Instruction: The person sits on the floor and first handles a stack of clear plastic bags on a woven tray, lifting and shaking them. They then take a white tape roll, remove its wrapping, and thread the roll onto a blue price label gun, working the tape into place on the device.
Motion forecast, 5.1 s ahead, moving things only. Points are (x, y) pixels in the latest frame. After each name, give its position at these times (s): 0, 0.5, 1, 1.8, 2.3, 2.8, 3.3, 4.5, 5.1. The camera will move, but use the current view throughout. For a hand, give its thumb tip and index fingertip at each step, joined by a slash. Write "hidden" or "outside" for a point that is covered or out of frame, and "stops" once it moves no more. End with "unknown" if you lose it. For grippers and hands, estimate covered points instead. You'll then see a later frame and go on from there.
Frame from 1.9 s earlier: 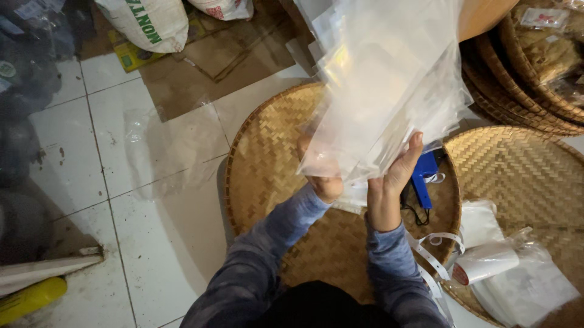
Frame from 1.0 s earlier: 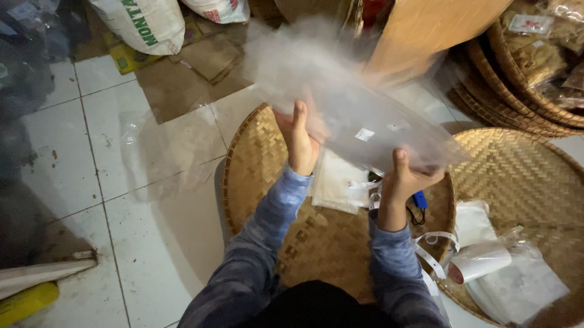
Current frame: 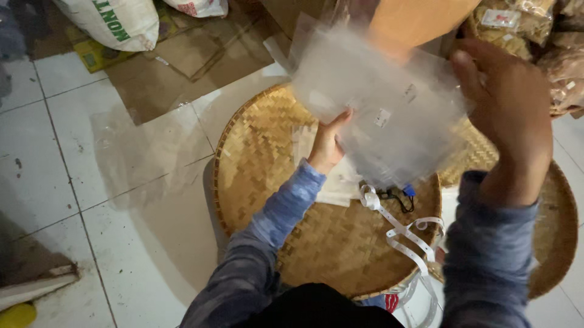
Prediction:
stack of clear plastic bags: (379, 105) (425, 106) (414, 123) (412, 131) (398, 137) (404, 144) (301, 113) stops
left hand: (348, 116)/(347, 102) (376, 110)/(385, 102) (362, 126)/(379, 119) (376, 142)/(360, 116) (374, 123)/(381, 124) (383, 133)/(383, 130) (293, 120)/(288, 106) (292, 117)/(284, 104) (292, 121)/(289, 109)
right hand: (469, 64)/(468, 56) outside/(508, 0) unknown

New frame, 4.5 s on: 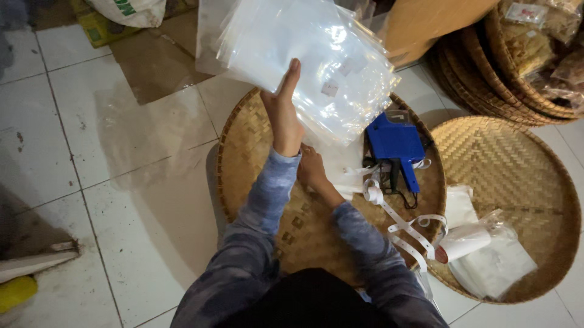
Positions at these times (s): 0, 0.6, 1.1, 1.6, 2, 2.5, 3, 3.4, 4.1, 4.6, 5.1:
stack of clear plastic bags: (306, 64) (307, 61) (329, 63) (339, 146) (332, 158) (338, 140) (368, 85) (347, 69) (354, 83) (365, 85) (347, 73)
left hand: (297, 67)/(289, 58) (297, 69)/(295, 62) (324, 73)/(321, 63) (341, 116)/(351, 126) (330, 124)/(344, 138) (342, 118)/(346, 123) (345, 91)/(347, 86) (314, 92)/(308, 81) (305, 102)/(320, 84) (316, 81)/(332, 67) (301, 77)/(321, 68)
right hand: (292, 159)/(292, 139) (295, 134)/(286, 128) (426, 102)/(421, 101) (373, 116)/(369, 112) (341, 136)/(346, 140) (347, 126)/(354, 127) (430, 109)/(447, 92) (420, 148)/(408, 102) (400, 143)/(412, 115) (454, 124)/(455, 115) (451, 115)/(481, 100)

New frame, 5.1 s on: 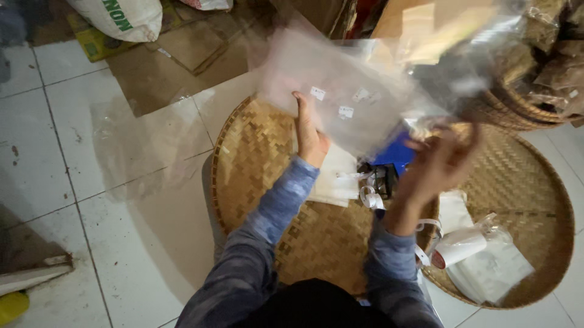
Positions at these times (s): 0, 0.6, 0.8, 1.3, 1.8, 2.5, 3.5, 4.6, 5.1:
stack of clear plastic bags: (342, 91) (357, 101) (370, 127) (380, 141) (330, 101) (323, 91) (367, 124) (358, 112) (312, 82)
left hand: (296, 95)/(315, 85) (325, 100)/(334, 92) (341, 106)/(363, 108) (338, 113)/(370, 119) (290, 97)/(306, 88) (303, 117)/(301, 96) (345, 118)/(368, 118) (319, 103)/(352, 98) (305, 128)/(286, 108)
right hand: (449, 134)/(478, 118) (456, 136)/(490, 119) (517, 169)/(516, 116) (480, 196)/(428, 143) (363, 175)/(386, 118) (345, 154)/(352, 143) (414, 173)/(414, 176) (482, 242)/(431, 155) (396, 161)/(371, 122)

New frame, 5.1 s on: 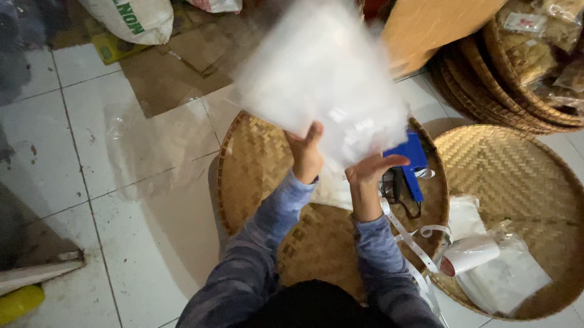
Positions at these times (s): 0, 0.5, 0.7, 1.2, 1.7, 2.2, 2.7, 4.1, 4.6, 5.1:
stack of clear plastic bags: (324, 82) (324, 103) (328, 112) (330, 107) (356, 96) (538, 149) (486, 267) (472, 267) stops
white label tape roll: (471, 253) (471, 253) (471, 253) (471, 253) (471, 253) (471, 253) (471, 253) (441, 268) (419, 199) (379, 173)
clear plastic roll wrapper: (490, 241) (490, 241) (490, 241) (490, 241) (490, 241) (490, 241) (490, 241) (446, 259) (429, 184) (394, 144)
left hand: (316, 127)/(298, 107) (226, 148)/(216, 98) (225, 140)/(235, 100) (310, 131)/(266, 105) (336, 112)/(305, 86) (399, 178)/(396, 150) (367, 209)/(364, 188) (370, 168)/(375, 147) (393, 181)/(400, 163) (372, 158)/(387, 151)
right hand: (408, 161)/(382, 122) (390, 157)/(389, 126) (387, 163)/(395, 131) (370, 183)/(393, 164) (374, 161)/(392, 145) (540, 217)/(543, 204) (512, 283)/(525, 298) (473, 271)/(468, 268) (430, 231)/(439, 210) (392, 193)/(400, 173)

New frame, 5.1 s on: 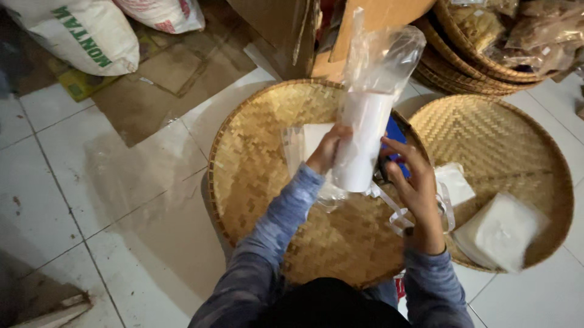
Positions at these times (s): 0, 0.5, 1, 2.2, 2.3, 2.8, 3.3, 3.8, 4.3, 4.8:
white label tape roll: (362, 141) (353, 159) (343, 178) (349, 144) (352, 143) (347, 147) (347, 151) (336, 147) (330, 146) (328, 142)
clear plastic roll wrapper: (374, 100) (379, 122) (382, 141) (337, 133) (337, 131) (327, 133) (326, 138) (315, 133) (304, 133) (303, 127)
left hand: (352, 129)/(369, 119) (344, 140)/(369, 137) (329, 156)/(356, 155) (323, 124)/(348, 122) (323, 125)/(347, 124) (314, 130)/(349, 129) (315, 136)/(337, 129) (317, 143)/(322, 129) (312, 141)/(307, 129) (309, 134)/(315, 123)
right hand: (383, 166)/(388, 139) (380, 146)/(393, 123) (368, 188)/(390, 160) (360, 186)/(382, 157) (358, 186)/(382, 157) (343, 195)/(392, 158) (360, 193)/(394, 161) (365, 190)/(392, 155) (363, 181)/(375, 174) (363, 179)/(373, 175)

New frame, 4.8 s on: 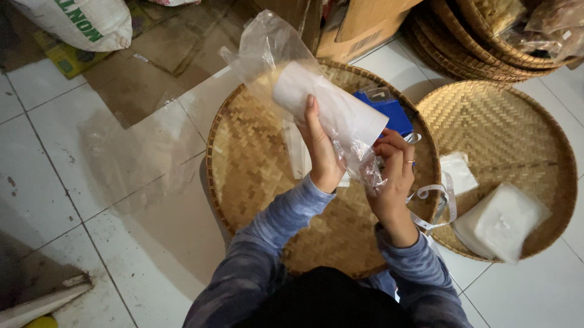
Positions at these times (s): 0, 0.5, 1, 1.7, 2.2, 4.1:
white label tape roll: (330, 108) (330, 105) (331, 111) (337, 111) (349, 112) (381, 106)
clear plastic roll wrapper: (301, 89) (307, 89) (307, 98) (314, 104) (328, 108) (134, 68)
left hand: (309, 101)/(316, 90) (304, 100)/(313, 88) (307, 103)/(317, 93) (309, 97)/(336, 93) (320, 99)/(350, 95) (323, 92)/(327, 83)
right hand: (367, 154)/(379, 149) (360, 154)/(382, 142) (367, 157)/(377, 149) (399, 148)/(399, 147) (413, 157)/(420, 151) (388, 147)/(399, 121)

